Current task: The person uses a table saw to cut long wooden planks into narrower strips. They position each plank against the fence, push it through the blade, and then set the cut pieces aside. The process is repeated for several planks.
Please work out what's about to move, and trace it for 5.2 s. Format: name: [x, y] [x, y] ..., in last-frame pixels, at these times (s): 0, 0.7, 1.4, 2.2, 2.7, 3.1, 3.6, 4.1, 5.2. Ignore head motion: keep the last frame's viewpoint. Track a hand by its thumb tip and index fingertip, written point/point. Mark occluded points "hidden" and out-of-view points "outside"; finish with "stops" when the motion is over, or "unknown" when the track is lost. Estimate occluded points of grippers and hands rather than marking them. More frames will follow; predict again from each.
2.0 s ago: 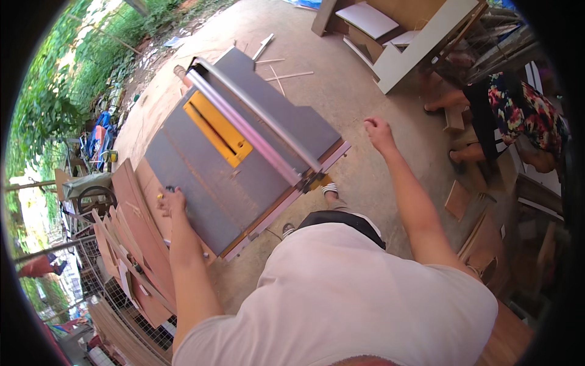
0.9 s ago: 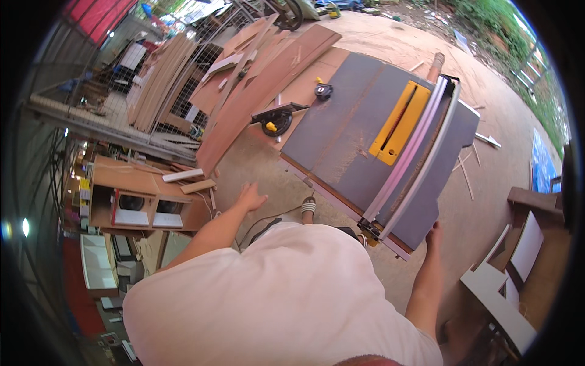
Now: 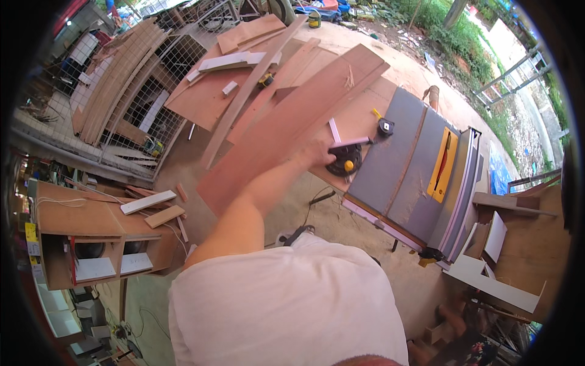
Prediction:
black miter gauge with yellow knob: [345, 156] [346, 165] [359, 156] [256, 83] stops
long wide reddish plywood plank: [288, 124] [288, 124] [288, 124] [288, 124] [295, 122] [294, 123] [297, 130] [300, 128] [352, 126]
left hand: [333, 157]/[331, 147] [338, 157]/[334, 155] [341, 146]/[340, 145] [244, 85]/[238, 85] [258, 139]/[248, 132] [250, 147]/[236, 142] [253, 149]/[245, 158] [241, 156]/[245, 161] [254, 148]/[257, 150]
right hand: [400, 292]/[397, 297] [380, 293]/[378, 298] [369, 298]/[367, 303] [359, 305]/[357, 309] [354, 304]/[352, 307] [355, 300]/[355, 302] [345, 300]/[346, 303] [358, 241]/[364, 231] [401, 271]/[399, 270]

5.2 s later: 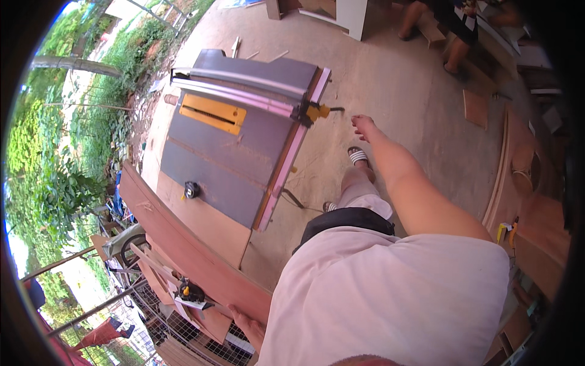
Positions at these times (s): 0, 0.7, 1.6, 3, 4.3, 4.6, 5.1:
long wide reddish plywood plank: [187, 252] [200, 223] [223, 247] [186, 245] [199, 192] [200, 199] [189, 222]
left hand: [228, 306]/[234, 296] [248, 305]/[257, 300] [264, 297]/[274, 294] [206, 297]/[219, 291] [203, 261]/[218, 266] [204, 276]/[219, 282] [208, 289]/[224, 292]
right hand: [351, 119]/[351, 119] [301, 93]/[301, 93] [244, 145]/[239, 143] [339, 165]/[326, 156] [284, 174]/[278, 171] [284, 189]/[273, 183] [266, 221]/[257, 204]

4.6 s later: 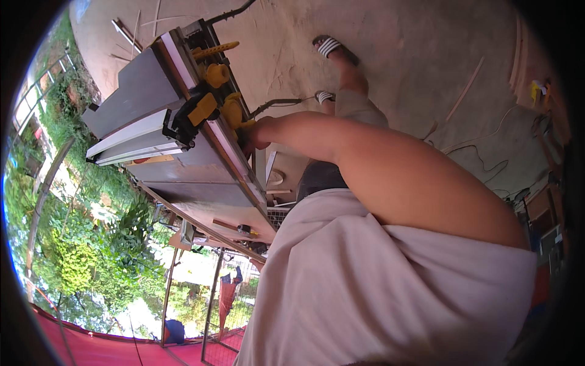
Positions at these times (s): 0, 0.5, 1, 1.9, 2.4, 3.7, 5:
long wide reddish plywood plank: [201, 225] [214, 231] [233, 217] [212, 248] [198, 246] [362, 112] [315, 92]
left hand: [249, 264]/[263, 254] [261, 258]/[273, 247] [267, 245]/[274, 234] [278, 268]/[283, 256] [262, 276]/[266, 264] [262, 154]/[247, 162] [238, 140]/[235, 147]
right hand: [258, 148]/[244, 145] [267, 170]/[250, 158] [270, 138]/[270, 131] [227, 238]/[210, 230] unknown

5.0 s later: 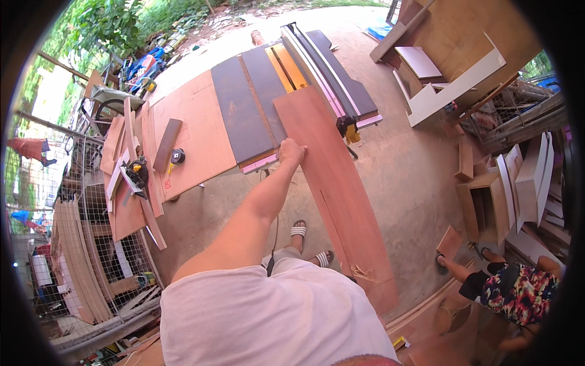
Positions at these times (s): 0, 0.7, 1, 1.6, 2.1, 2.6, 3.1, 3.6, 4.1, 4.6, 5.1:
long wide reddish plywood plank: [340, 192] [335, 178] [330, 173] [323, 154] [317, 140] [317, 154] [324, 164] [319, 158] [321, 156] [320, 150] [315, 140]
left hand: [306, 148]/[292, 146] [299, 133]/[287, 131] [296, 128]/[285, 126] [287, 114]/[278, 114] [285, 102]/[276, 103] [281, 99]/[272, 100] [282, 109]/[273, 111] [286, 117]/[278, 119] [285, 117]/[277, 119] [283, 114]/[276, 116] [281, 107]/[274, 108]
right hand: [374, 316]/[372, 315] [371, 308]/[369, 309] [372, 302]/[372, 303] [370, 289]/[371, 290] [367, 279]/[368, 280] [363, 277]/[366, 277] [355, 276]/[354, 277] [354, 278]/[354, 284] [353, 279]/[354, 285] [352, 276]/[353, 283] [350, 267]/[351, 275]

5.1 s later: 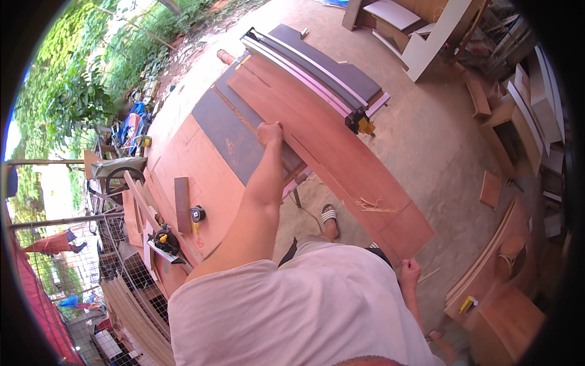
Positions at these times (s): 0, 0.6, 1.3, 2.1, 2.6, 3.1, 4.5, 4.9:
long wide reddish plywood plank: [329, 146] [323, 139] [314, 130] [316, 129] [316, 130] [311, 124] [283, 101] [276, 97]
left hand: [279, 123]/[272, 127] [273, 117]/[267, 121] [265, 110]/[259, 114] [291, 132]/[281, 135] [289, 132]/[280, 136] [283, 126]/[274, 130] [254, 99]/[248, 105] [249, 92]/[241, 99]
right hand: [405, 261]/[407, 268] [401, 255]/[403, 262] [394, 247]/[397, 254] [391, 239]/[393, 246] [388, 238]/[388, 245] [383, 232]/[383, 239] [352, 195]/[353, 203] [342, 184]/[345, 193]

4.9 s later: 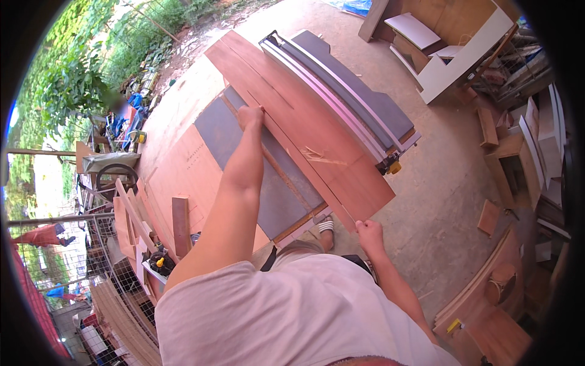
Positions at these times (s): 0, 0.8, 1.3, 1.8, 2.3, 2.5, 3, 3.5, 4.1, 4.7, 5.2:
long wide reddish plywood plank: [294, 119] [295, 119] [286, 110] [282, 105] [275, 98] [272, 95] [268, 92] stops
left hand: [262, 107]/[252, 113] [299, 148]/[286, 151] [289, 137]/[277, 140] [279, 124]/[269, 130] [272, 116]/[262, 122] [269, 113]/[260, 119] [266, 109]/[255, 113] [296, 142]/[277, 141] [289, 135]/[271, 135] [290, 134]/[276, 127] [314, 158]/[296, 140]
right hand: [358, 223]/[360, 231] [356, 214]/[358, 221] [346, 204]/[348, 211] [335, 189]/[338, 197] [327, 179]/[330, 186] [324, 175]/[327, 181] [318, 168]/[322, 175] [318, 166]/[322, 173] [311, 160]/[315, 166] [347, 128]/[332, 113] [350, 135]/[329, 114]

